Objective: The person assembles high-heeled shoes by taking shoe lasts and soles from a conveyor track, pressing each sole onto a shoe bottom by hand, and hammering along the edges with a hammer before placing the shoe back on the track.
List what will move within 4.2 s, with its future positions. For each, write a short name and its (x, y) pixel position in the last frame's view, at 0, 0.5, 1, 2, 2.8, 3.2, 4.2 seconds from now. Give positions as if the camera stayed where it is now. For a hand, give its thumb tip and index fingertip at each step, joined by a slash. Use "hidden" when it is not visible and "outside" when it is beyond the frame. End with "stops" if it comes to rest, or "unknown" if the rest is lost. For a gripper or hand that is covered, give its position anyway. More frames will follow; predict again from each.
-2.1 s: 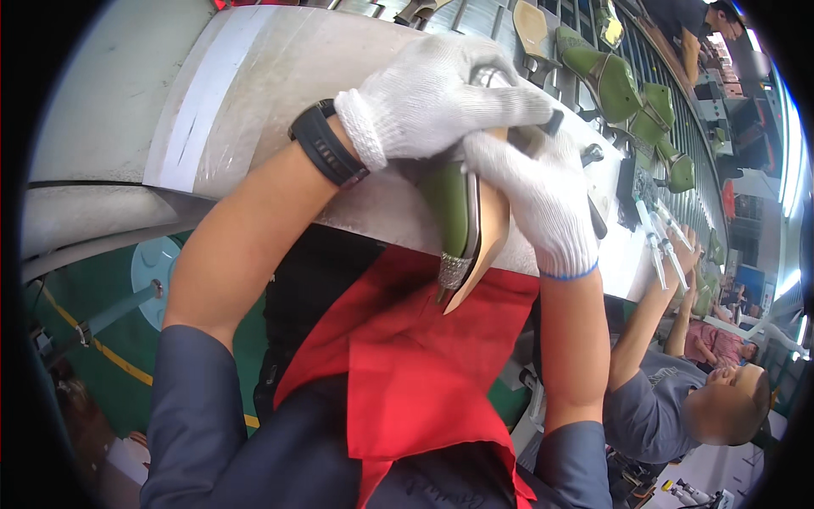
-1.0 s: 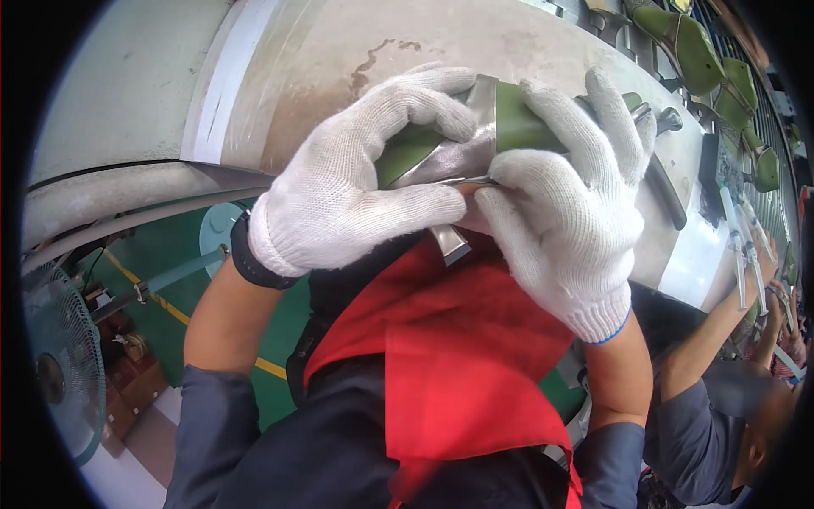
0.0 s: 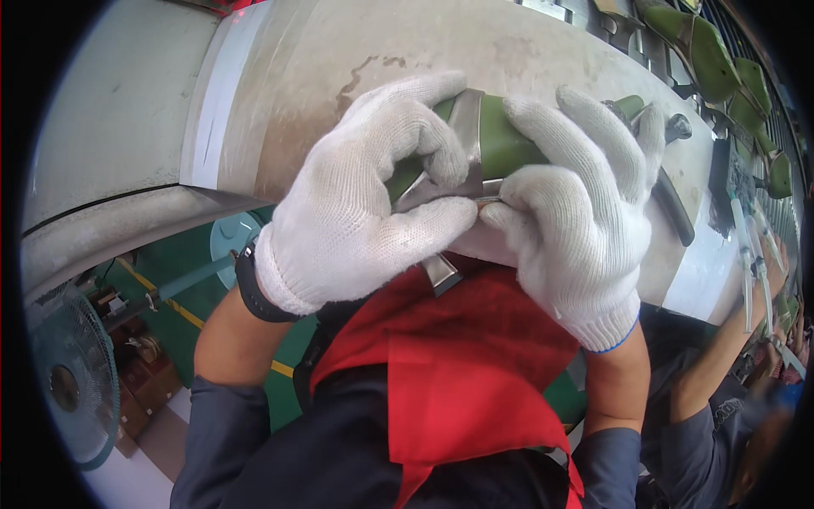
silver high-heeled sandal on green last: (473, 155) (491, 159) (518, 158) (553, 161) (563, 165) (557, 174) (555, 167)
dark cobbler's hammer: (666, 188) (666, 188) (650, 163) (661, 241) (688, 232) (717, 176) (543, 304)
left hand: (447, 203)/(439, 169) (483, 206)/(489, 82) (493, 192)/(494, 88) (522, 212)/(611, 111) (521, 218)/(595, 88) (526, 203)/(586, 94) (533, 200)/(588, 98)
right hand: (503, 195)/(528, 192) (566, 209)/(572, 182) (649, 165)/(676, 132) (639, 238)/(650, 197) (635, 219)/(643, 181) (691, 154)/(675, 127) (502, 269)/(536, 237)

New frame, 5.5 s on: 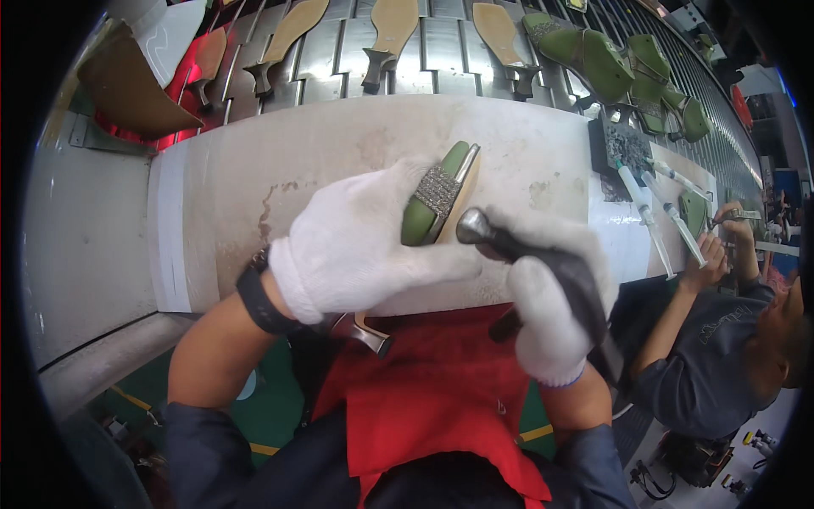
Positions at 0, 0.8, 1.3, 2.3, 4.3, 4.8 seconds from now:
silver high-heeled sandal on green last: (422, 223) (420, 245) (373, 307) (315, 262) (304, 245) (311, 252)
dark cobbler's hammer: (553, 270) (631, 299) (646, 342) (473, 295) (407, 189) (415, 171)
left hand: (448, 249)/(428, 174) (469, 262)/(498, 129) (472, 320)/(536, 247) (370, 297)/(348, 281) (359, 302)/(348, 283) (351, 292)/(302, 182)
right hand: (512, 258)/(515, 216) (645, 347)/(639, 232) (588, 420)/(599, 282) (460, 308)/(436, 269) (371, 194)/(361, 180) (398, 110)/(397, 130)

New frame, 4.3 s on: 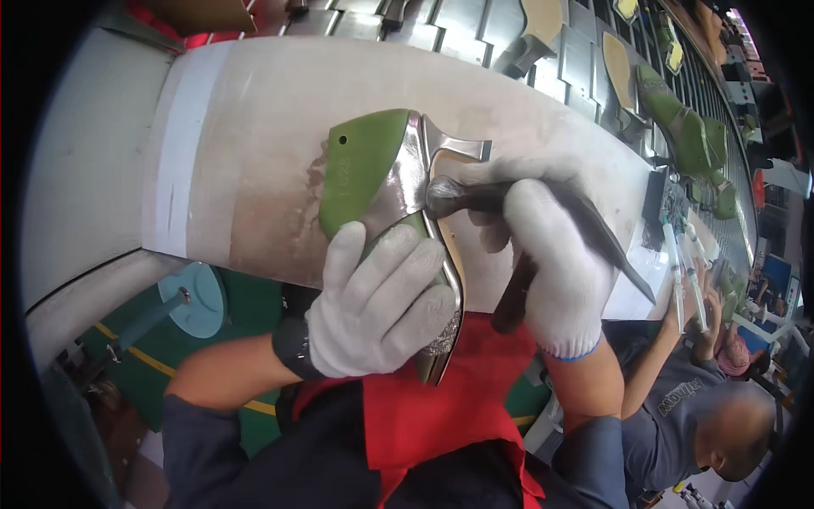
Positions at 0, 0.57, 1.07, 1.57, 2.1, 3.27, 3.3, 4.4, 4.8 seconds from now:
silver high-heeled sandal on green last: (397, 223) (406, 233) (401, 233) (396, 237) (391, 241) (339, 148) (365, 151) outside outside
dark cobbler's hammer: (541, 204) (547, 185) (541, 194) (530, 162) (525, 164) (561, 219) stops
tan sole with heel: (618, 73) (618, 73) (618, 73) (618, 73) (618, 73) (618, 73) (618, 73) (613, 47) outside
left hand: (426, 295)/(439, 281) (412, 279)/(420, 145) (415, 265)/(415, 140) (405, 277)/(409, 136) (385, 278)/(396, 129) (334, 179)/(408, 117) (284, 122)/(436, 106) (473, 177)/(485, 137) (473, 195)/(487, 145)
right hand: (520, 201)/(500, 175) (583, 129)/(546, 135) (573, 147)/(542, 142) (554, 116)/(523, 129) (553, 88)/(513, 109) (492, 280)/(549, 211) (458, 288)/(514, 223) (627, 68)/(638, 64) outside/(643, 10)

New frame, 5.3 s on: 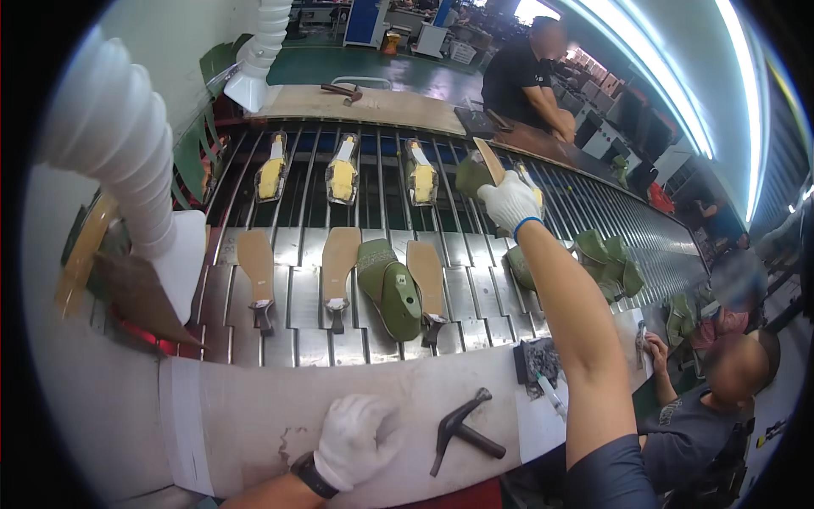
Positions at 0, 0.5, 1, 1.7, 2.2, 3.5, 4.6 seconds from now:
tan sole with heel: (492, 165) (391, 436) (360, 395) (392, 484) (402, 426) outside outside
lasted sandal with yellow glued bottom: (476, 173) (271, 445) (260, 456) (199, 423) (343, 472) outside outside
left hand: (398, 431)/(392, 400) (306, 464)/(283, 440) (260, 476)/(253, 429) (170, 423)/(199, 390) (322, 482)/(319, 435) outside outside
right hand: (487, 188)/(505, 183) (382, 446)/(361, 446) (372, 418)/(363, 426) outside/(412, 499) (411, 471)/(386, 449) outside outside

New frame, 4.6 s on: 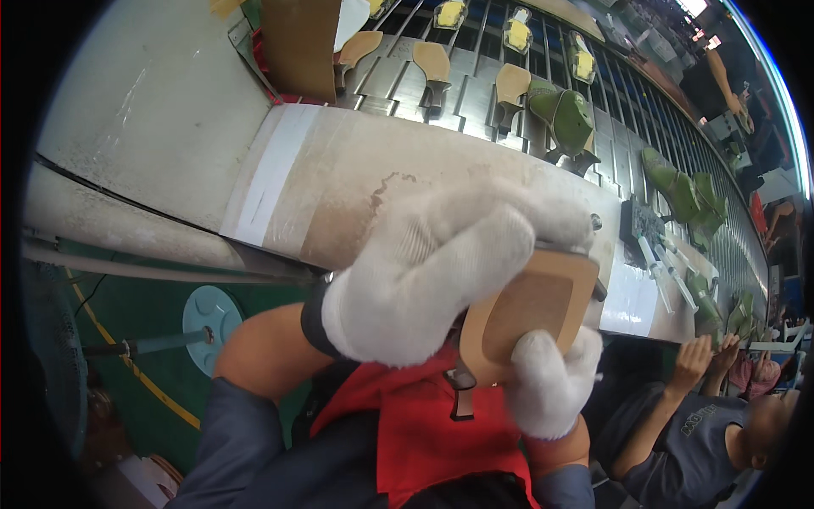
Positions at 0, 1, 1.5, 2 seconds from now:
tan sole with heel: (524, 318) (542, 259) (451, 335) (409, 352)
lasted sandal with yellow glued bottom: (490, 274) (496, 213) (422, 288) (351, 285)
left hand: (515, 201)/(563, 213) (494, 236)/(542, 144) (393, 285)/(429, 248) (380, 289)/(369, 255)
right hand: (525, 325)/(488, 304) (560, 264)/(522, 240) (450, 361)/(451, 364) (380, 379)/(387, 350)

